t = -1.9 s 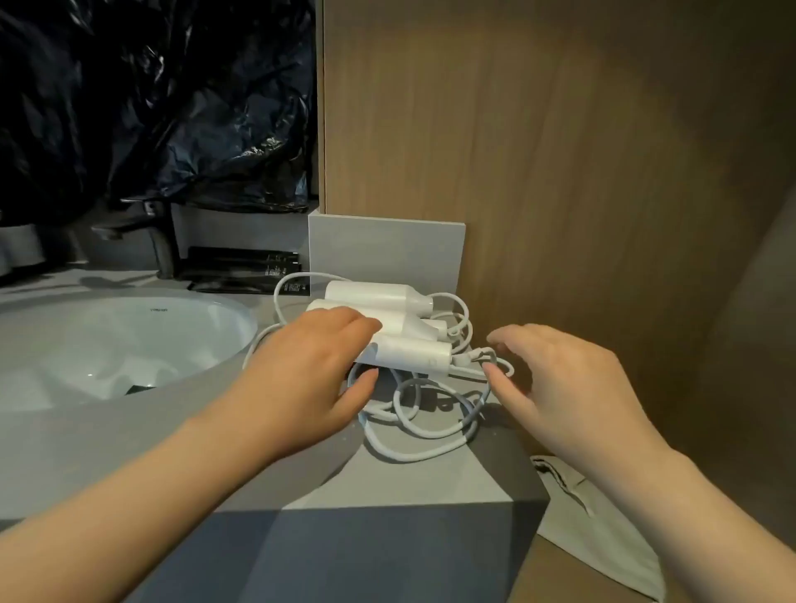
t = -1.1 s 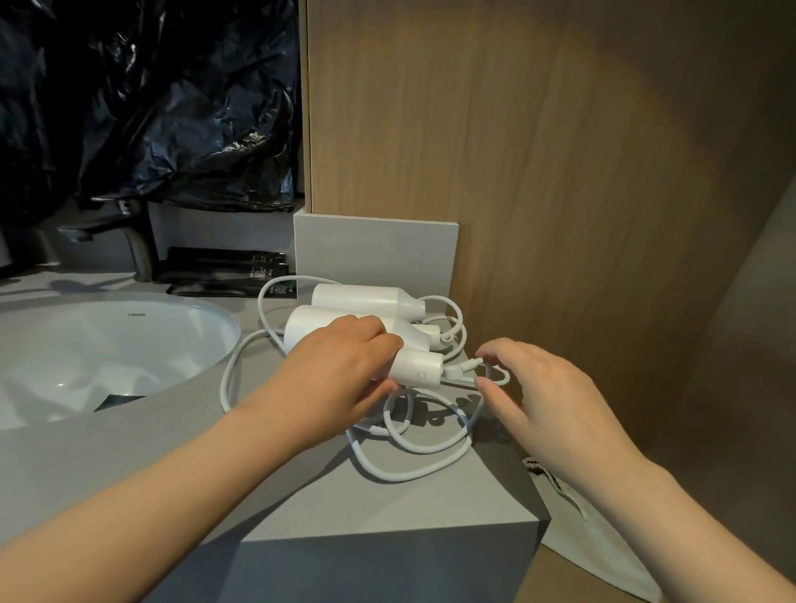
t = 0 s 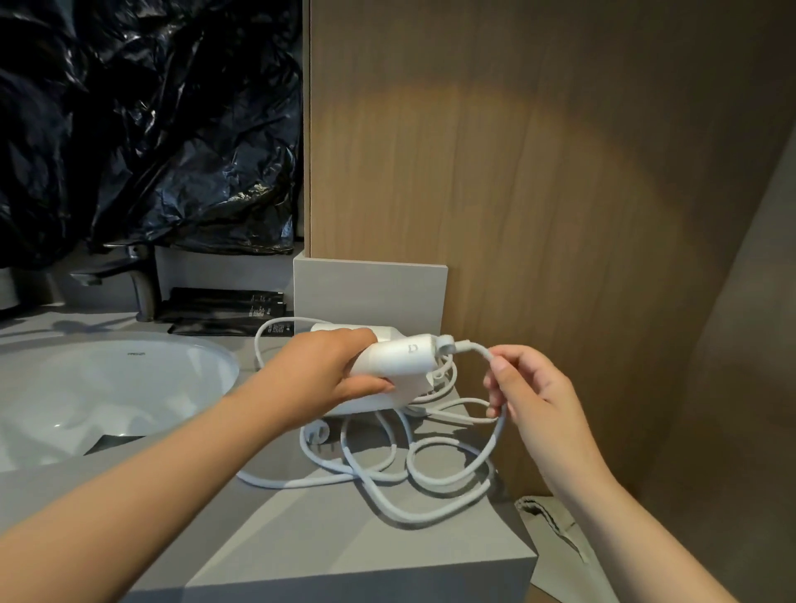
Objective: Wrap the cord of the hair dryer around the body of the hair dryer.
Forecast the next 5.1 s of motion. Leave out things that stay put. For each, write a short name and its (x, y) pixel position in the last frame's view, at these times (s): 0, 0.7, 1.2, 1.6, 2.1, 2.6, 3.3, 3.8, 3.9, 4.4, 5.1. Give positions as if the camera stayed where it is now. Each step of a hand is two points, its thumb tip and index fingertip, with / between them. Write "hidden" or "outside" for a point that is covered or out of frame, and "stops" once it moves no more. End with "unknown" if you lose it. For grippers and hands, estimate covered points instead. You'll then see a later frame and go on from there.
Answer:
white folding hair dryer with cord: (376, 369) (340, 380) (323, 383) (303, 340) (321, 309) (322, 309) (346, 329) (352, 319) (348, 315) (315, 320) (340, 305)
left hand: (400, 384)/(376, 357) (344, 326)/(320, 359) (307, 342)/(292, 361) (271, 315)/(268, 344) (266, 301)/(289, 326) (273, 296)/(289, 316) (338, 406)/(318, 309) (319, 364)/(312, 354) (319, 358)/(308, 355) (272, 285)/(287, 327) (285, 278)/(308, 313)
right hand: (493, 358)/(476, 356) (407, 378)/(412, 341) (384, 394)/(390, 337) (363, 411)/(356, 376) (356, 410)/(343, 457) (367, 409)/(417, 318) (396, 394)/(438, 312) (378, 350)/(410, 265) (379, 341)/(415, 258) (384, 350)/(370, 360) (397, 312)/(372, 308)

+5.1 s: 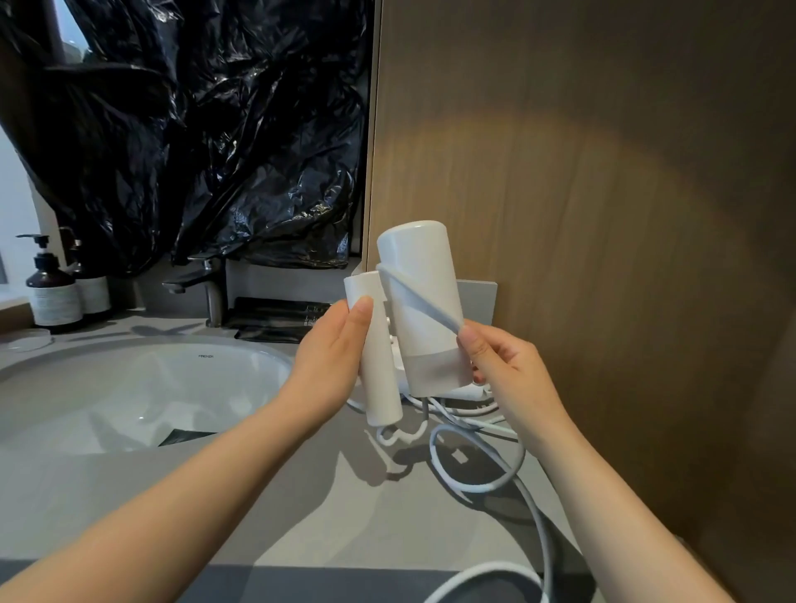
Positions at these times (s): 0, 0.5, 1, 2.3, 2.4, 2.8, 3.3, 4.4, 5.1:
white folding hair dryer with cord: (410, 317) (407, 327) (395, 332) (383, 359) (381, 357) (375, 353) (381, 357) stops
left hand: (364, 291)/(379, 324) (367, 280)/(383, 326) (404, 293)/(386, 308) (375, 327)/(386, 327) (374, 325)/(385, 328) (369, 318)/(379, 324) (382, 329)/(388, 324) (408, 359)/(383, 316) (380, 330)/(388, 324)
right hand: (464, 325)/(440, 320) (458, 345)/(446, 318) (425, 364)/(420, 326) (506, 350)/(483, 350) (493, 361)/(472, 363) (426, 417)/(412, 377) (452, 363)/(437, 367) (423, 361)/(415, 351) (425, 380)/(415, 383)

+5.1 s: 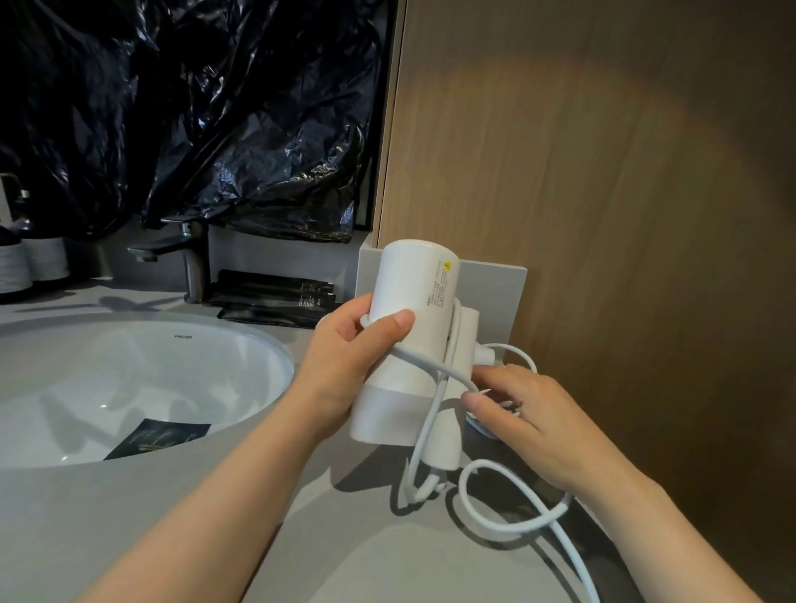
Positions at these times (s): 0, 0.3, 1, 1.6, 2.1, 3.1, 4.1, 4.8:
white folding hair dryer with cord: (413, 351) (419, 353) (433, 355) (445, 341) (441, 343) (433, 327) (448, 331) (446, 310)
left hand: (411, 323)/(415, 314) (411, 313)/(420, 315) (424, 326)/(405, 299) (461, 374)/(421, 296) (461, 407)/(410, 287) (436, 359)/(422, 307) (434, 346)/(441, 334) (412, 312)/(414, 303)
right hand: (466, 390)/(448, 390) (474, 386)/(459, 382) (479, 394)/(463, 352) (492, 367)/(478, 329) (480, 368)/(475, 324) (515, 452)/(496, 427) (501, 349)/(481, 338) (503, 350)/(500, 311)

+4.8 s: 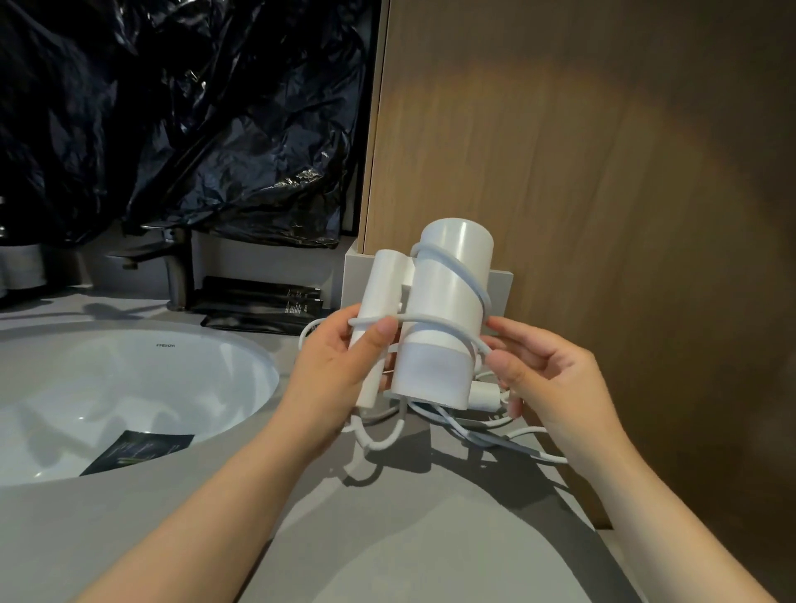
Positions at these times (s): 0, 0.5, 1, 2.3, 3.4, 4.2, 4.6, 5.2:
white folding hair dryer with cord: (429, 317) (444, 330) (447, 338) (445, 331) (428, 325) (387, 308) (410, 326) (424, 323)
left hand: (395, 319)/(397, 310) (392, 325)/(411, 323) (444, 409)/(404, 317) (429, 375)/(418, 347) (404, 356)/(415, 344) (335, 309)/(396, 327) (374, 332)/(411, 344) (390, 344)/(433, 348)
right hand: (485, 357)/(483, 318) (488, 355)/(475, 343) (480, 352)/(470, 351) (499, 339)/(469, 322) (478, 347)/(467, 338) (450, 371)/(441, 364) (454, 365)/(444, 359) (449, 385)/(454, 330)

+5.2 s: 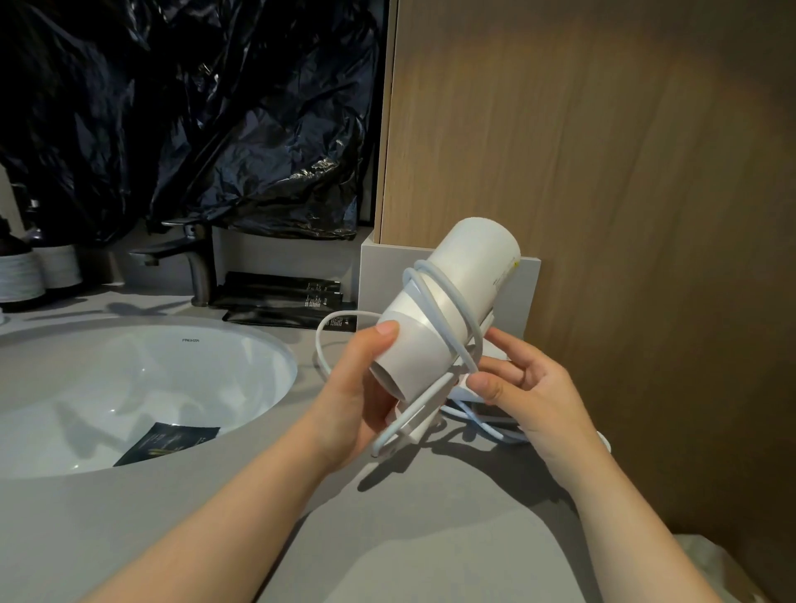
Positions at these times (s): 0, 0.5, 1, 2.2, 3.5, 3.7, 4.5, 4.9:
white folding hair dryer with cord: (442, 313) (451, 318) (441, 315) (440, 331) (440, 321) (452, 323) (454, 341) (436, 319)
left hand: (402, 336)/(451, 341) (438, 352)/(442, 310) (410, 328)/(420, 320) (446, 382)/(417, 332) (424, 365)/(431, 340) (428, 370)/(444, 340) (460, 402)/(452, 360) (419, 342)/(420, 362)
right hand: (469, 380)/(476, 321) (479, 371)/(489, 318) (488, 359)/(497, 327) (484, 364)/(498, 306) (493, 347)/(489, 340) (493, 347)/(483, 353) (484, 358)/(487, 345) (492, 358)/(485, 316)

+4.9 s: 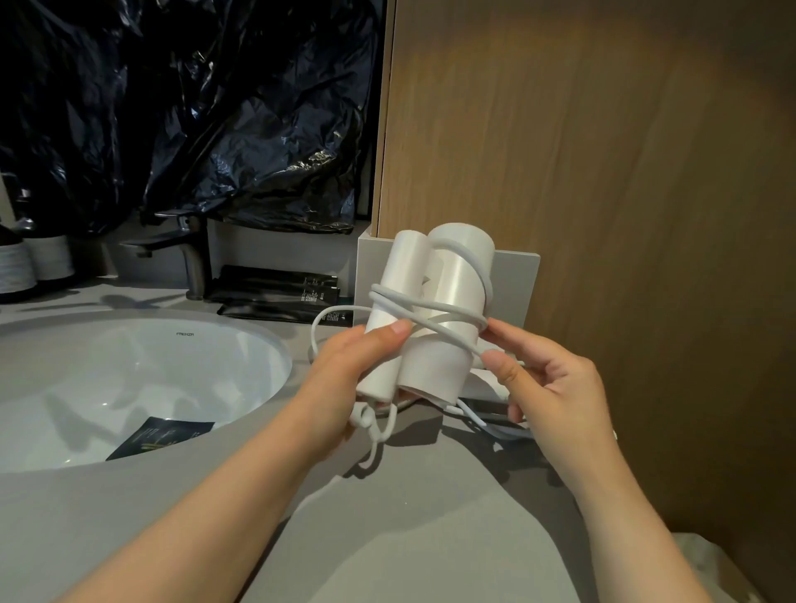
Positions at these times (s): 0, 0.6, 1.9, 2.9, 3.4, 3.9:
white folding hair dryer with cord: (433, 313) (450, 318) (462, 316) (460, 322) (441, 307) (436, 309)
left hand: (414, 336)/(415, 357) (411, 338)/(427, 359) (402, 324)/(420, 356) (438, 346)/(418, 292) (427, 350)/(418, 289) (388, 304)/(417, 326)
right hand: (489, 354)/(482, 310) (501, 346)/(476, 329) (504, 346)/(482, 337) (496, 348)/(479, 349) (482, 354)/(462, 340) (492, 343)/(470, 362)

